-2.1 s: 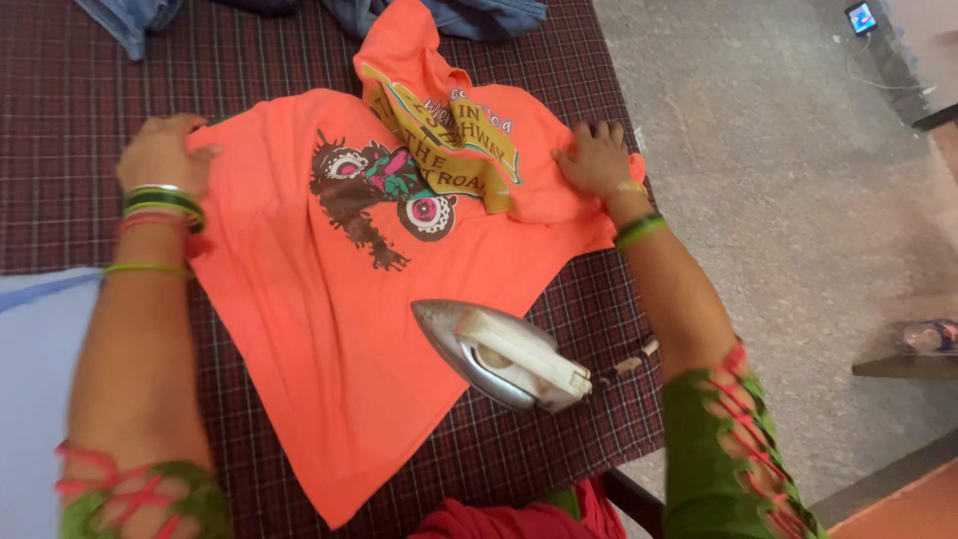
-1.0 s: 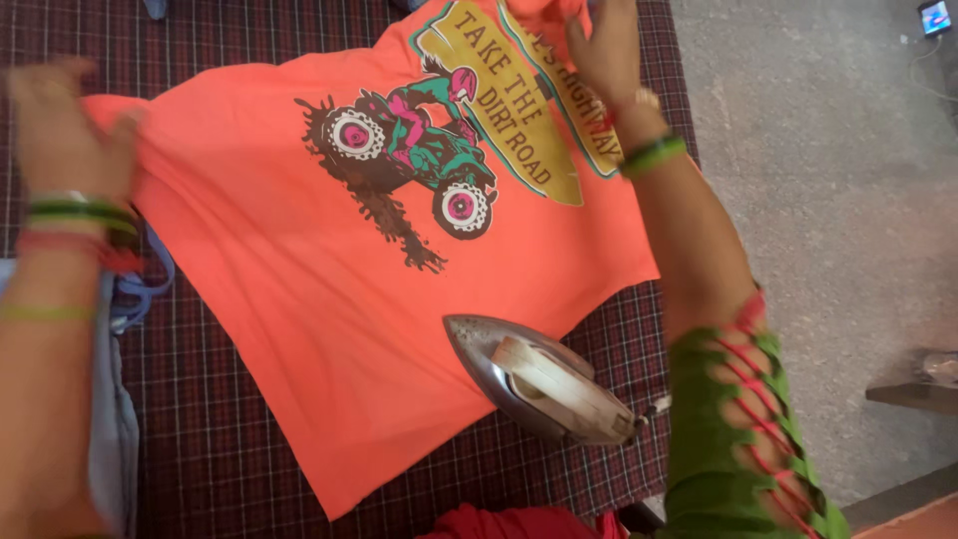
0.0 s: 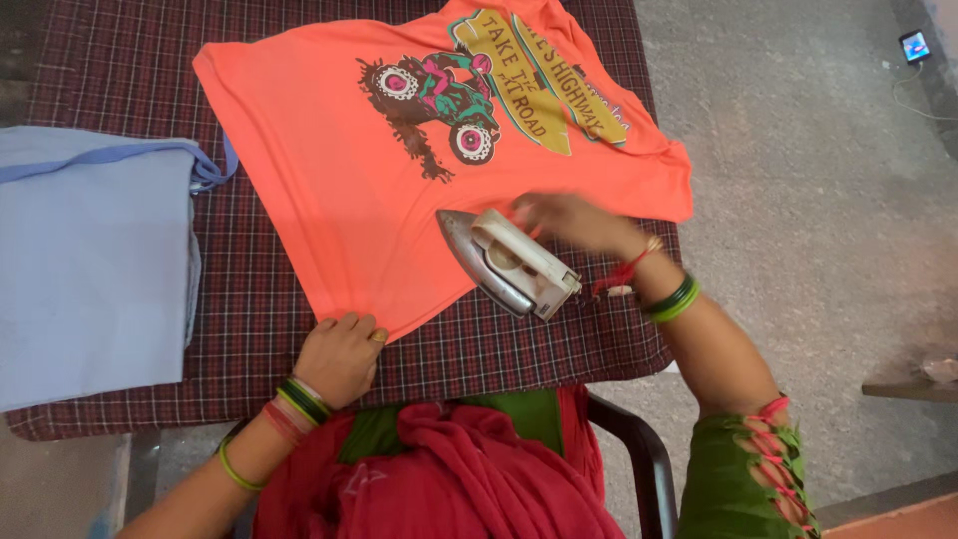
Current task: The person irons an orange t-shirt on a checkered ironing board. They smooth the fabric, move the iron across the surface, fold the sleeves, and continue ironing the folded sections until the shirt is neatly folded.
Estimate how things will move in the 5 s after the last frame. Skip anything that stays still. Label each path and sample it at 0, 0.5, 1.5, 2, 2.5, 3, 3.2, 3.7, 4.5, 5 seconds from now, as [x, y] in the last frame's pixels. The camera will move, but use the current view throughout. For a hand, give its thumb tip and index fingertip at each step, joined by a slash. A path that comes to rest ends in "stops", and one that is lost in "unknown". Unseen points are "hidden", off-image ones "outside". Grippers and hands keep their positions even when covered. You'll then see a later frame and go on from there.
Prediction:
orange printed t-shirt: [427, 147] [427, 142] [434, 139] stops
steel iron with white handle: [509, 264] [414, 261] [318, 184] [371, 287] [420, 243] [492, 158] [497, 166] [553, 163] [492, 189] [491, 148]
left hand: [366, 353]/[370, 345] [380, 363]/[379, 345] [278, 252]/[277, 240] [348, 296]/[327, 247] [374, 308]/[347, 259] [399, 333]/[381, 278] [401, 329]/[392, 304] [389, 341]/[393, 332] [465, 345]/[475, 284] [468, 303]/[472, 287]
right hand: [528, 221]/[523, 207] [400, 237]/[388, 179] [296, 141]/[313, 104] [363, 260]/[379, 213] [409, 213]/[426, 174] [492, 104]/[514, 85] [501, 119]/[525, 98] [568, 119]/[586, 99] [488, 153]/[503, 117] [493, 128]/[503, 82]

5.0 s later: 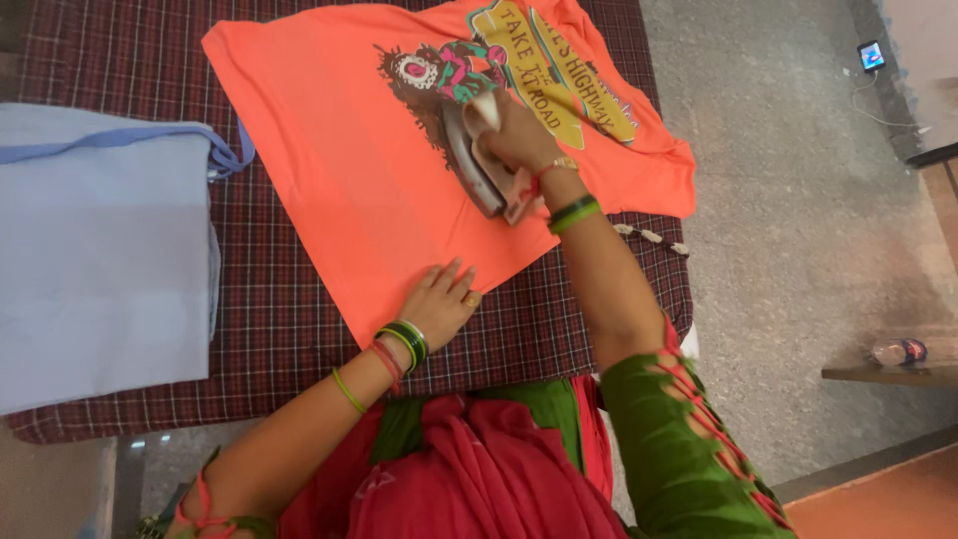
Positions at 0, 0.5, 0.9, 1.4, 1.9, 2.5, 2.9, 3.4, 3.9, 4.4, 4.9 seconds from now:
orange printed t-shirt: [442, 147] [438, 161] [437, 161] [455, 179] [445, 158] [443, 168] [443, 168] [434, 174] [438, 171] [430, 166] [430, 166]
steel iron with white handle: [485, 156] [418, 145] [420, 184] [408, 165] [406, 199] [393, 169] [378, 231] [349, 215] [290, 143] [288, 202] [306, 140]
left hand: [463, 310]/[466, 294] [485, 345]/[485, 335] [492, 355]/[492, 344] [495, 352]/[496, 343] [246, 89]/[221, 39] [132, 89]/[112, 60] [356, 337]/[369, 302] [372, 348]/[369, 346] [382, 342]/[370, 326] [325, 298]/[302, 262] [336, 300]/[310, 254]
right hand: [488, 136]/[496, 91] [399, 99]/[424, 78] [409, 151]/[420, 115] [397, 128]/[409, 107] [397, 177]/[408, 139] [392, 150]/[397, 106] [372, 213]/[381, 186] [337, 189]/[341, 158] [259, 90]/[287, 75] [267, 171]/[281, 145] [287, 101]/[308, 67]

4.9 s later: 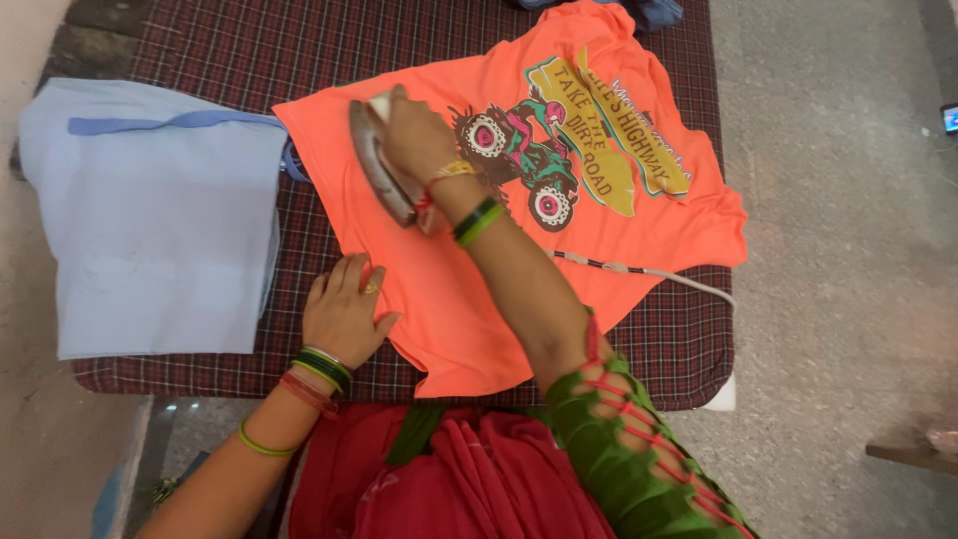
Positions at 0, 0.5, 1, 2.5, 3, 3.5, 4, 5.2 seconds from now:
orange printed t-shirt: [509, 202] [509, 202] [509, 202] [509, 202] [509, 202] [509, 202] [509, 202] [483, 199]
steel iron with white handle: [389, 160] [480, 107] [498, 221] [530, 144] [576, 178] [577, 268] [621, 264] [586, 259]
left hand: [395, 315]/[378, 268] [396, 310]/[380, 264] [407, 263]/[395, 245] [484, 168]/[466, 118] [483, 168]/[463, 117] [509, 232]/[502, 187] [429, 204]/[413, 160] [317, 227]/[307, 205]
right hand: [379, 124]/[402, 94] [479, 53]/[503, 57] [488, 184]/[514, 171] [531, 102]/[550, 80] [588, 149]/[604, 136] [573, 242]/[595, 228] [628, 238]/[649, 230] [596, 226]/[617, 221]

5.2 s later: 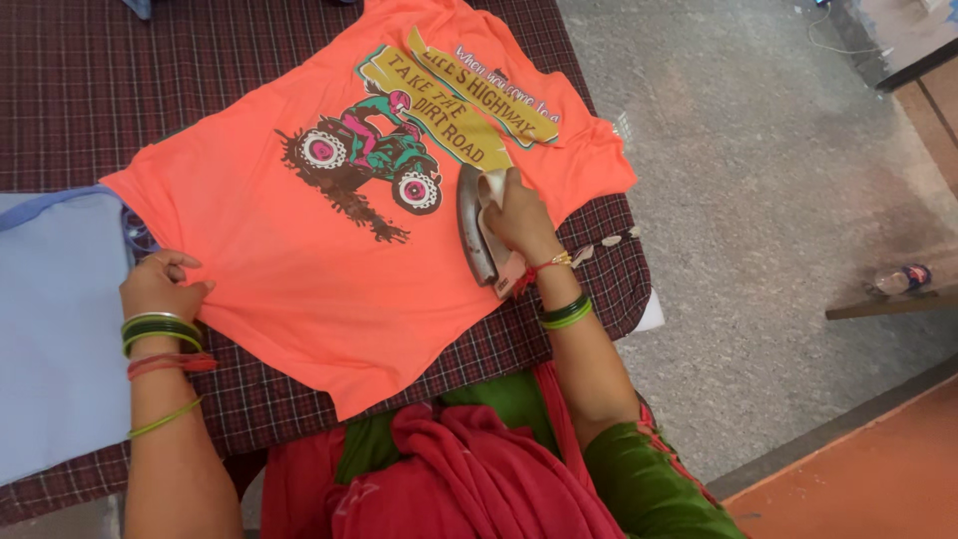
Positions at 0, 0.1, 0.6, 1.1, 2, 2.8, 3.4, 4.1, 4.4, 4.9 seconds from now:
orange printed t-shirt: [356, 207] [361, 208] [358, 195] [364, 201] [360, 192] [329, 195] [321, 192] [315, 188] [315, 188] [320, 195]
steel iron with white handle: [489, 228] [489, 224] [492, 201] [528, 169] [544, 175] [555, 269] [581, 196] [590, 192] stops
left hand: [212, 286]/[192, 268] [216, 283]/[198, 264] [438, 335]/[451, 311] [445, 341]/[450, 333] [461, 334]/[453, 320] [254, 317]/[243, 305] [363, 295]/[356, 290] [363, 277]/[331, 232] [369, 271]/[363, 234] [387, 295]/[389, 277]
right hand: [485, 193]/[507, 181] [485, 182]/[508, 177] [485, 164]/[506, 157] [538, 140]/[550, 125] [548, 143]/[567, 138] [557, 245]/[553, 223] [599, 173]/[595, 171] [518, 255]/[515, 227] [496, 275]/[489, 259] [533, 303]/[516, 285]

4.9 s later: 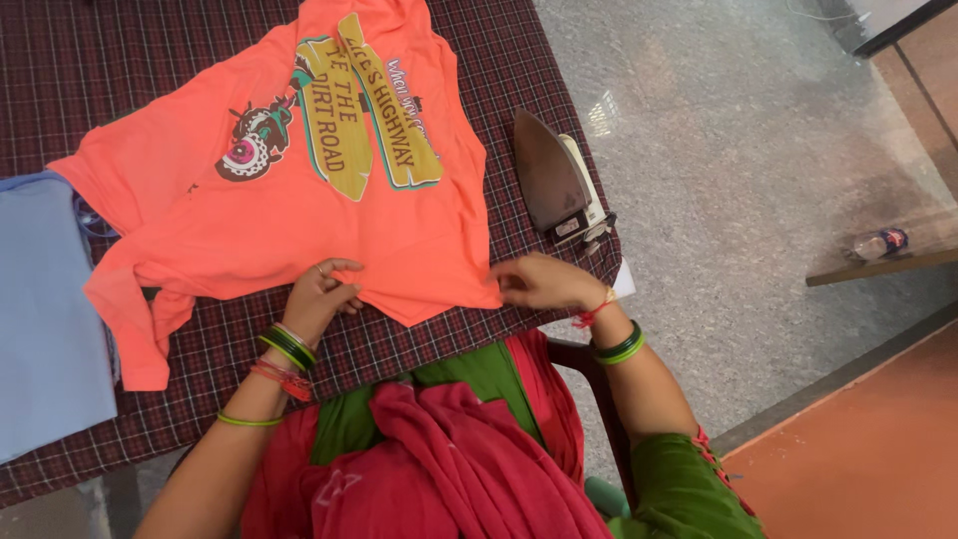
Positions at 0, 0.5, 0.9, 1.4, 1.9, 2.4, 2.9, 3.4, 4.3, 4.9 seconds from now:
orange printed t-shirt: [284, 183] [284, 182] [320, 178] [241, 53] outside [274, 180] [257, 155] [255, 165] [252, 158] [252, 149]
left hand: [356, 285]/[359, 266] [337, 270]/[303, 232] [181, 289]/[88, 276] [23, 295]/outside [21, 344]/outside [46, 394]/[55, 354] outside [59, 317]/[16, 305] [22, 294]/[4, 279] [43, 313]/[29, 310]
right hand: [504, 292]/[487, 274] [486, 246]/[478, 233] [600, 203]/[599, 199] outside unknown

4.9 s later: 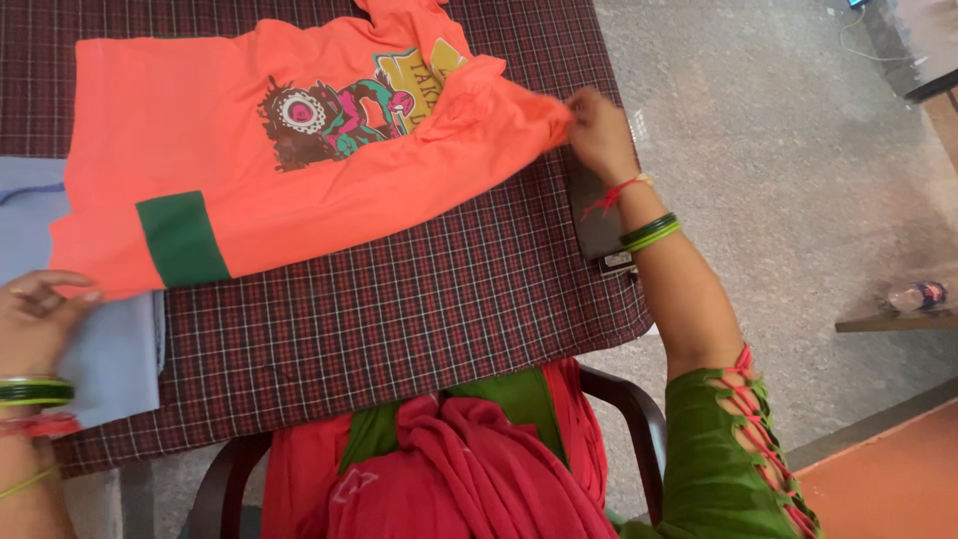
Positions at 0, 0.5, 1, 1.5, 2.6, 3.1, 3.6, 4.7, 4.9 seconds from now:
orange printed t-shirt: [299, 150] [307, 162] [305, 156] [309, 157] [311, 116] [268, 62] [258, 63] [313, 159] [299, 154]
left hand: [95, 298]/[82, 295] [120, 323]/[65, 277] [81, 295]/[64, 294] [94, 255]/[77, 241] [104, 224]/[66, 177] [146, 210]/[128, 179] [109, 259]/[102, 247] [176, 286]/[170, 268] [159, 290]/[146, 265]
right hand: [573, 121]/[571, 107] [553, 187]/[558, 156] [567, 140]/[569, 134] [570, 146]/[569, 150] [658, 54]/[657, 51] unknown

